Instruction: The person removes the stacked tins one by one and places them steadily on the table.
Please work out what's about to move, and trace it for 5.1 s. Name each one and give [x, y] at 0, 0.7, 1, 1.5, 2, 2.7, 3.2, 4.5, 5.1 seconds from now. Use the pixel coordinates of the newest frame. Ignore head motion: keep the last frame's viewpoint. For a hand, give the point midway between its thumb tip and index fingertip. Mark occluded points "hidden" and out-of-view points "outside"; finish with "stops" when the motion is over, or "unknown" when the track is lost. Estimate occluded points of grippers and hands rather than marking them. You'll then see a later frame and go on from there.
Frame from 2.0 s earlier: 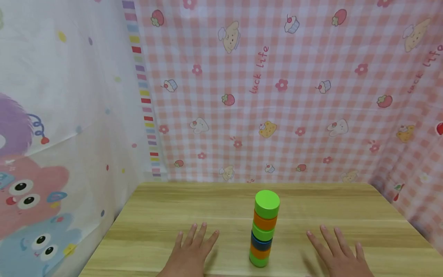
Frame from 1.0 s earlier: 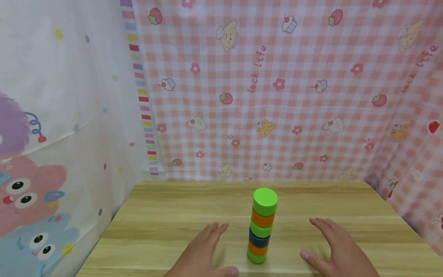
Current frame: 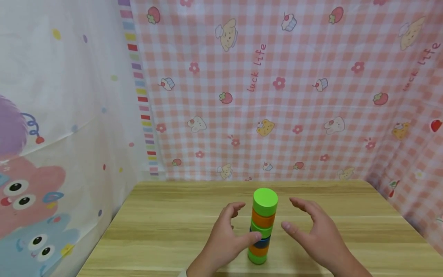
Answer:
green round tin: [265, 200] [265, 200] [265, 200] [265, 200] [266, 200] [266, 200] [265, 200] [271, 195] [275, 191]
left hand: [251, 211] [258, 203] [262, 203] [265, 203] stops
right hand: [281, 205] [272, 190] [268, 187] [265, 189] [262, 192] [261, 195] [261, 195] [266, 190] [271, 186]

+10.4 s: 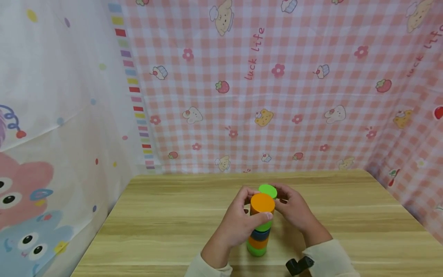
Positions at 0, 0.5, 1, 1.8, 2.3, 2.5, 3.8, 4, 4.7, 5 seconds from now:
right hand: [264, 188] [263, 191] [262, 193] [262, 196] [262, 198] [262, 200] [259, 207] stops

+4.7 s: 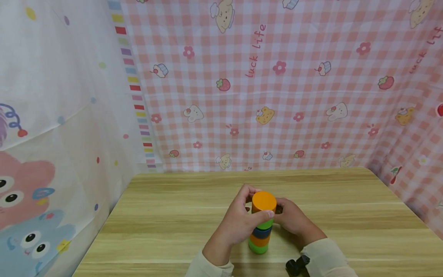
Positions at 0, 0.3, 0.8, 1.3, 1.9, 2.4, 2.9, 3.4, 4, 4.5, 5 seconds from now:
left hand: [265, 199] [265, 199] [264, 200] [264, 199] [265, 198] [265, 202] [265, 208] stops
right hand: [259, 207] [259, 207] [264, 195] [270, 178] [268, 179] [264, 183] [258, 192] [258, 197] [257, 198] [260, 196] [262, 195]

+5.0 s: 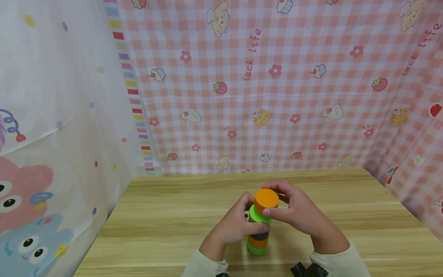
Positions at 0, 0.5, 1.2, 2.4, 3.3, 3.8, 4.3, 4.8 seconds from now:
orange round tin: [267, 201] [272, 198] [277, 195] [281, 192] stops
right hand: [259, 196] [264, 193] [269, 190] [273, 187] stops

